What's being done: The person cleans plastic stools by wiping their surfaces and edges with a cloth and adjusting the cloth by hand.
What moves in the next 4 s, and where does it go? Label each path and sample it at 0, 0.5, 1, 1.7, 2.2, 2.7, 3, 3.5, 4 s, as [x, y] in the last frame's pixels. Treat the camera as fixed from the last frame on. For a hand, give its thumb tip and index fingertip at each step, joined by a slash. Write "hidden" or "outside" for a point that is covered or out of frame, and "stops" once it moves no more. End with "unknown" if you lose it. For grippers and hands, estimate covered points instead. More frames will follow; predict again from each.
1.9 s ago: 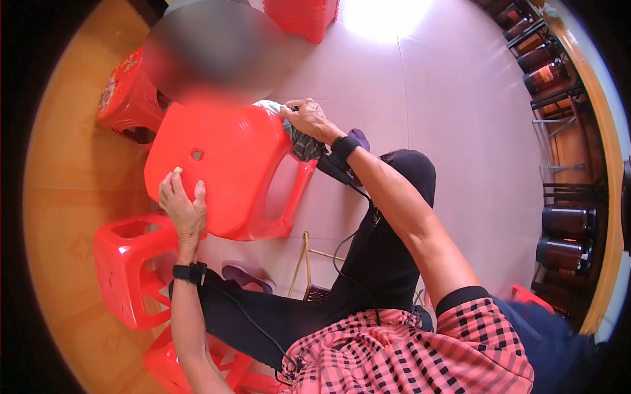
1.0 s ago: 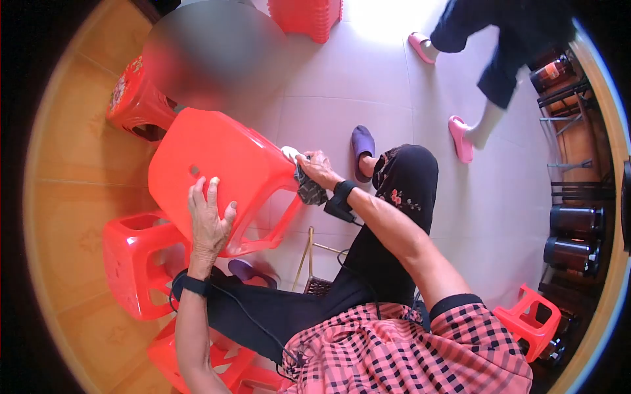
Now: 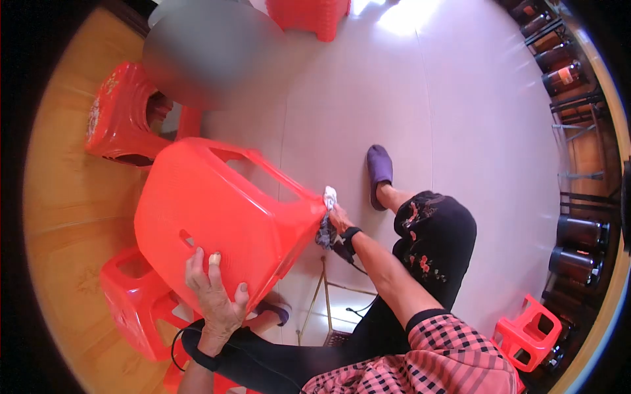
plain red plastic stool: [217, 219] [211, 240] [203, 247] [205, 236] [209, 245] [205, 253] [213, 253] [211, 251] [215, 256]
small white cloth: [329, 197] [326, 214] [315, 211] [222, 204] [262, 216] [242, 258] [190, 170] [219, 194] [295, 246]
dark gray patterned cloth: [326, 231] [318, 244] [312, 251] [286, 220] [315, 252] [283, 284] [242, 201] [271, 232] [328, 282]
right hand: [328, 206]/[326, 208] [319, 214]/[321, 218] [305, 215]/[305, 221] [245, 203]/[238, 190] [278, 227]/[282, 214] [262, 265]/[257, 247] [195, 171]/[198, 149] [226, 193]/[232, 183] [298, 248]/[298, 232]

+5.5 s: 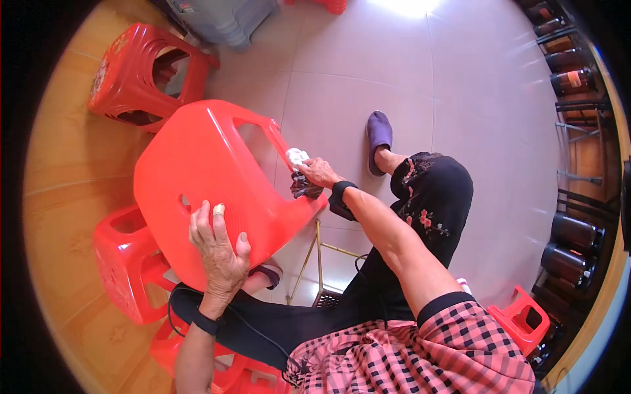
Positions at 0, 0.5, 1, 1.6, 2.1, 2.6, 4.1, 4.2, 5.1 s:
plain red plastic stool: [215, 189] [222, 179] [223, 179] [212, 191] [204, 195] [204, 204] [234, 163] [238, 153] [201, 171]
small white cloth: [297, 158] [285, 116] [305, 156] [318, 184] [283, 184] [171, 123] [265, 159] [272, 153] [251, 210]
dark gray patterned cloth: [305, 185] [298, 147] [311, 188] [325, 210] [319, 216] [232, 157] [310, 222] [310, 220] [292, 241]
left hand: [239, 234]/[219, 203] [241, 237]/[219, 206] [240, 235]/[217, 205] [238, 233]/[218, 201] [238, 228]/[218, 200] [241, 229]/[216, 202] [183, 219]/[160, 207] [182, 199]/[160, 184] [218, 194]/[197, 166]
right hand: [299, 166]/[301, 166] [290, 121]/[292, 124] [306, 158]/[310, 163] [312, 191]/[315, 189] [281, 201]/[289, 200] [180, 141]/[187, 131] [286, 169]/[295, 149] [293, 165]/[302, 146] [261, 198]/[257, 198]

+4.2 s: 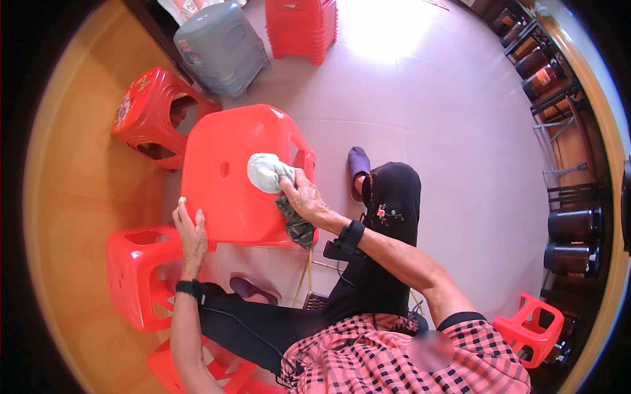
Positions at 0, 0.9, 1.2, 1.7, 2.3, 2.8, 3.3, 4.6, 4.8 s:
plain red plastic stool: [242, 175] [214, 184] [208, 185] [202, 179] [205, 168] [200, 171] [205, 178] stops
small white cloth: [266, 172] [251, 217] [251, 217] [251, 217] hidden hidden [252, 217] [245, 174] [283, 155]
dark gray patterned cloth: [296, 222] [282, 239] [293, 221] [293, 239] [274, 247] [264, 231] [293, 219] [266, 188] [283, 201]
left hand: [197, 208]/[180, 195] [225, 202]/[211, 180] [227, 202]/[211, 179] [228, 204]/[210, 181] [233, 213]/[214, 182] [230, 207]/[211, 180] [226, 203]/[210, 181] [217, 199]/[208, 180] [217, 198]/[208, 179]
right hand: [280, 176]/[288, 167] [258, 203]/[255, 206] [282, 188]/[283, 192] [272, 226]/[274, 221] [256, 205]/[256, 202] [254, 203]/[253, 201] [267, 204]/[272, 207] [250, 194]/[252, 188] [282, 162]/[282, 163]

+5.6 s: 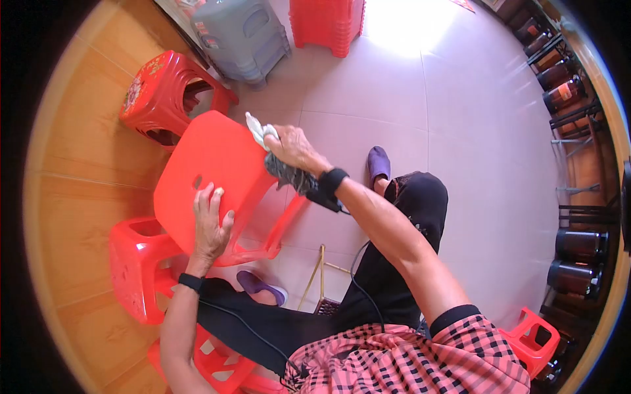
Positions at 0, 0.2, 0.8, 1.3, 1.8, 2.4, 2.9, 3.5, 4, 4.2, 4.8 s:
plain red plastic stool: [222, 182] [214, 202] [212, 199] [212, 195] [217, 201] [218, 203] [221, 200] [229, 186] [227, 185] [225, 188] [213, 196]
small white cloth: [260, 131] [259, 174] [251, 165] [223, 124] [269, 177] [279, 184] [288, 188] [311, 195] [313, 197] [317, 204] [298, 209]
dark gray patterned cloth: [289, 173] [285, 228] [286, 205] [247, 149] [298, 221] [300, 223] [308, 220] [316, 220] [316, 227] [312, 231] [291, 244]
left hand: [230, 211]/[219, 188] [214, 237]/[208, 217] [227, 213]/[210, 191] [228, 214]/[210, 191] [225, 210]/[209, 188] [222, 205]/[207, 186] [221, 209]/[208, 188] [220, 213]/[205, 190] [218, 214]/[205, 188] [220, 212]/[207, 188] [222, 200]/[207, 180]
right hand: [269, 135]/[270, 135] [268, 188]/[268, 181] [257, 167]/[258, 165] [224, 120]/[231, 119] [274, 184]/[274, 181] [280, 187]/[282, 185] [291, 191]/[291, 187] [312, 199]/[312, 198] [314, 205]/[317, 202] [312, 210]/[316, 207] [287, 215]/[288, 218]

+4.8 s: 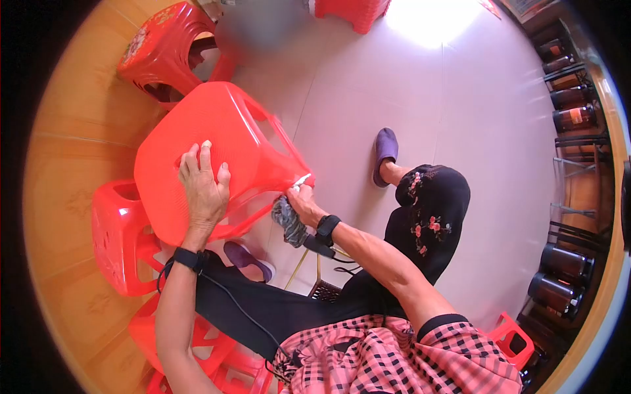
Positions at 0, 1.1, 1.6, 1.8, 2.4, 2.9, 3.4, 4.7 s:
plain red plastic stool: [212, 160] [205, 165] [205, 165] [202, 166] [215, 163] [235, 146] [229, 182] [235, 184]
small white cloth: [301, 182] [297, 169] [270, 192] [304, 154] [284, 131] [288, 180] [272, 232] [277, 193]
dark gray patterned cloth: [289, 220] [289, 215] [275, 226] [301, 197] [300, 175] [305, 229] [304, 259] [293, 239]
left hand: [222, 164]/[206, 140] [223, 158]/[206, 136] [222, 158]/[205, 135] [223, 158]/[205, 136] [229, 161]/[210, 136] [227, 158]/[219, 128] [236, 183]/[214, 154] [235, 184]/[216, 153]
right hand: [288, 188]/[288, 191] [283, 173]/[287, 173] [264, 203]/[265, 192] [298, 157]/[301, 157] [275, 132]/[279, 137] [278, 180]/[285, 175] [272, 240]/[270, 234] [278, 200]/[287, 193]

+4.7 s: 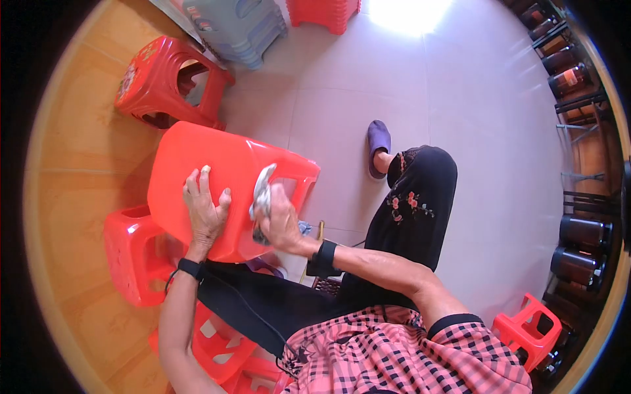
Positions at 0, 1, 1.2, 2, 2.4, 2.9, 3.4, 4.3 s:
plain red plastic stool: [225, 189] [218, 187] [221, 185] [228, 174] [229, 164] [228, 167] [230, 161] [222, 174]
small white cloth: [261, 192] [285, 143] [283, 140] [276, 144] [292, 149] [295, 150] [307, 156] [313, 169]
dark gray patterned cloth: [281, 232] [301, 181] [295, 180] [304, 163] [314, 171] [315, 174] [320, 179] [309, 198]
left hand: [225, 189]/[205, 165] [227, 193]/[206, 167] [226, 192]/[206, 167] [226, 195]/[204, 170] [228, 197]/[202, 173] [228, 198]/[202, 175] [225, 200]/[199, 176] [226, 195]/[205, 168]
right hand: [263, 198]/[270, 191] [285, 143]/[288, 139] [279, 138]/[288, 137] [276, 143]/[282, 148] [294, 148]/[293, 143] [298, 151]/[300, 151] [303, 154]/[311, 156] [311, 171]/[313, 172]

